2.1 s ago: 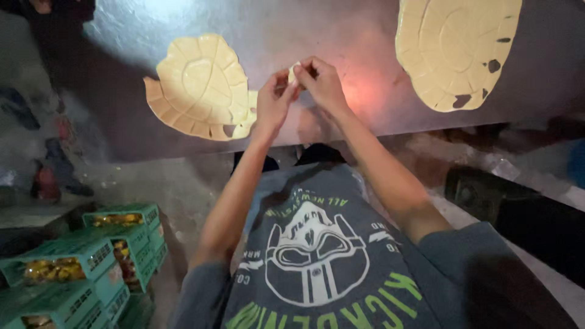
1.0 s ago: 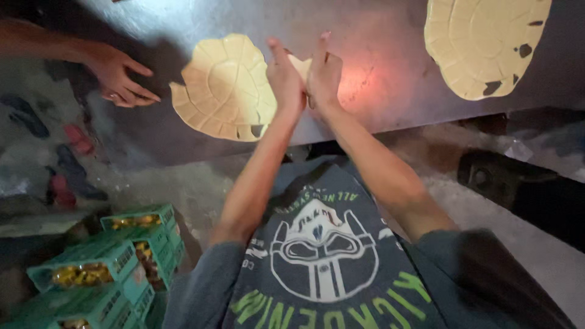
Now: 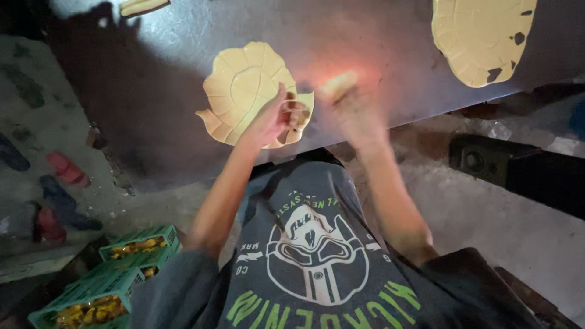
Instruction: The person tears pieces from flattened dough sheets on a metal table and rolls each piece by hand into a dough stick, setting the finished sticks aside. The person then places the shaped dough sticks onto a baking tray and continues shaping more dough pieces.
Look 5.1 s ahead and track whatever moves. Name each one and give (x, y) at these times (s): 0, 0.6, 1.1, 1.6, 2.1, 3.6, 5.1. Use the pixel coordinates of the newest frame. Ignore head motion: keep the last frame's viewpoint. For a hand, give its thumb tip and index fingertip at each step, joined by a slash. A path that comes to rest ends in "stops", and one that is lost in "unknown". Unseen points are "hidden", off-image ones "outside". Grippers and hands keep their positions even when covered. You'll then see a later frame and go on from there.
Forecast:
pale yellow dough piece: (338, 85) (356, 62) (356, 72) (356, 77) hidden hidden (350, 49)
left hand: (279, 87)/(291, 102) (352, 103)/(360, 72) (348, 59)/(347, 58) (336, 104)/(334, 100) (252, 143)/(249, 142) (259, 148)/(258, 146) (319, 59)/(324, 37)
right hand: (351, 94)/(348, 89) (370, 81)/(382, 57) (357, 72)/(352, 61) (358, 73)/(360, 62) (339, 50)/(356, 25) (342, 45)/(363, 26) (365, 39)/(364, 24)

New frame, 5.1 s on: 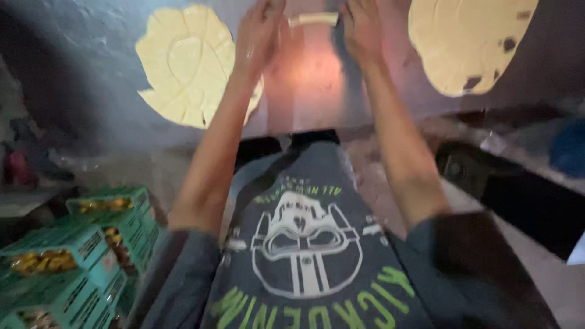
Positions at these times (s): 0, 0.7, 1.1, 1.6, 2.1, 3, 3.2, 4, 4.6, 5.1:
pale yellow dough piece: hidden (277, 86) (341, 70) (249, 99) (276, 63) (280, 57) (280, 68) (265, 79) (267, 93) (279, 87)
left hand: (278, 26)/outside (252, 104)/(250, 98) (275, 92)/(274, 76) (252, 80)/(251, 71) (271, 66)/(269, 66) (271, 66)/(273, 61) (274, 75)/(275, 67) (234, 47)/(262, 59) (261, 75)/(271, 85) (271, 77)/(274, 84)
right hand: (339, 10)/outside (281, 89)/(285, 71) (344, 74)/(347, 60) (244, 60)/(233, 31) (211, 67)/(203, 47) (281, 62)/(284, 56) (294, 48)/(292, 60) (300, 47)/(265, 65) (276, 104)/(271, 93) (287, 68)/(285, 80)

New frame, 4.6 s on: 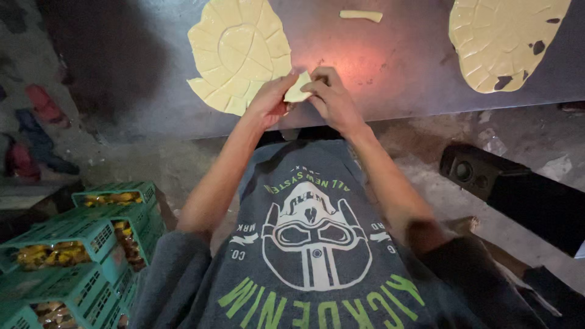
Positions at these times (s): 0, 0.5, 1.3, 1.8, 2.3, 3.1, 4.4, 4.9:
pale yellow dough piece: (361, 15) (361, 15) (361, 15) (361, 15) (361, 15) (361, 15) (361, 15) (344, 14)
pale yellow dough piece: (299, 88) (312, 83) (304, 94) (359, 53) (370, 58) (368, 70) hidden (368, 58)
left hand: (294, 70)/(302, 81) (303, 72)/(304, 80) (294, 65)/(301, 81) (324, 94)/(324, 89) (348, 26)/(348, 33) (339, 74)/(340, 65) (221, 106)/(219, 105) (258, 108)/(257, 104)
right hand: (309, 99)/(305, 88) (321, 64)/(315, 76) (322, 96)/(315, 92) (338, 88)/(360, 60) (353, 42)/(357, 28) (355, 75)/(360, 67) (358, 32)/(397, 15) unknown

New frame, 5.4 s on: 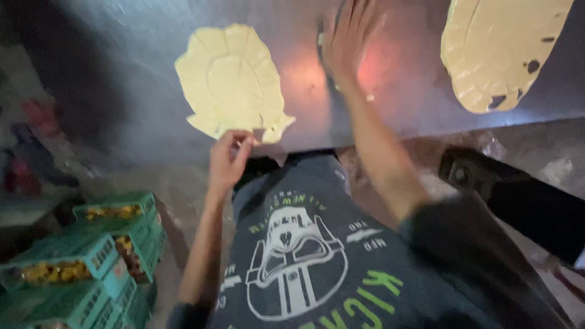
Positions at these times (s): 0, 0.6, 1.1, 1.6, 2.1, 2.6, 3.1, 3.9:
pale yellow dough piece: (323, 39) (322, 70) (322, 70) (327, 63) (335, 87) (326, 85) (327, 101) (330, 104)
pale yellow dough piece: (368, 97) (343, 93) (349, 96) (336, 105) (336, 105) (326, 105) (327, 107) (331, 110)
left hand: (249, 138)/(249, 135) (291, 125)/(291, 121) (329, 99)/(332, 91) (302, 45)/(308, 34) (311, 94)/(315, 86) (304, 111)/(306, 103) (306, 103)/(301, 102) (315, 117)/(318, 96)
right hand: (326, 6)/outside (334, 100)/(353, 77) (356, 102)/(356, 95) (332, 63)/(339, 49) (355, 92)/(358, 81) (347, 105)/(348, 100) (348, 105)/(343, 94) (342, 114)/(337, 102)

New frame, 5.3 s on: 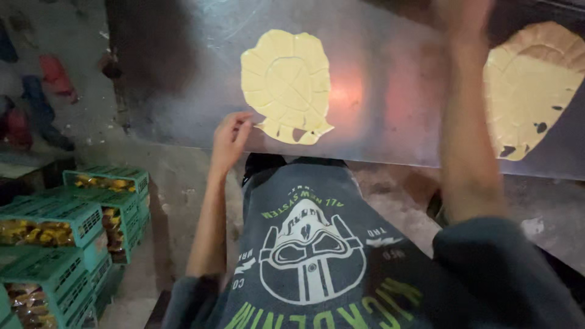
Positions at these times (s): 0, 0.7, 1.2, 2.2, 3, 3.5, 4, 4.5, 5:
pale yellow dough piece: hidden (321, 61) (359, 60) (381, 92) (364, 93) (344, 118) (400, 92) (392, 96) (386, 97)
left hand: (248, 122)/(249, 113) (293, 85)/(291, 81) (314, 42)/(299, 39) (379, 99)/(373, 94) (361, 75)/(358, 90) (336, 90)/(342, 102) (350, 114)/(349, 105) (389, 91)/(397, 84) (393, 91)/(401, 82)
right hand: (409, 18)/(415, 11) (307, 57)/(322, 46) (354, 66)/(362, 48) (388, 94)/(386, 94) (384, 61)/(369, 83) (368, 114)/(362, 106) (371, 125)/(389, 108) (403, 81)/(407, 70) (389, 102)/(390, 88)

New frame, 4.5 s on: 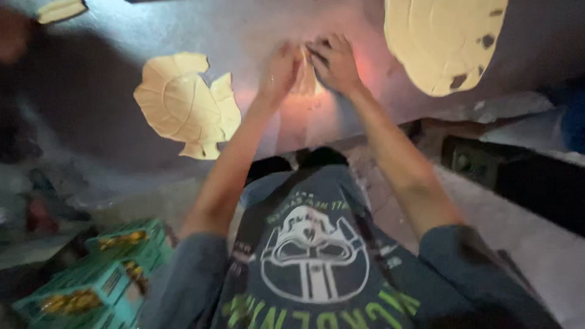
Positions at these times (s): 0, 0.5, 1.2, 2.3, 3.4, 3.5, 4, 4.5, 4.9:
pale yellow dough piece: (307, 73) (304, 76) (307, 88) hidden (307, 83) (295, 107) (314, 111) (305, 31) (308, 29)
left hand: (303, 70)/(309, 59) (302, 69)/(305, 57) (301, 80)/(301, 75) (212, 150)/(214, 146) (224, 140)/(227, 135) (246, 137)/(247, 133) (294, 113)/(297, 100) (283, 46)/(286, 23) (236, 111)/(231, 102)
right hand: (310, 55)/(308, 41) (312, 80)/(306, 65) (317, 85)/(318, 80) (306, 45)/(326, 19) (313, 64)/(323, 64) (309, 96)/(317, 91) (318, 120)/(321, 100) (324, 37)/(320, 14) (230, 98)/(227, 79)

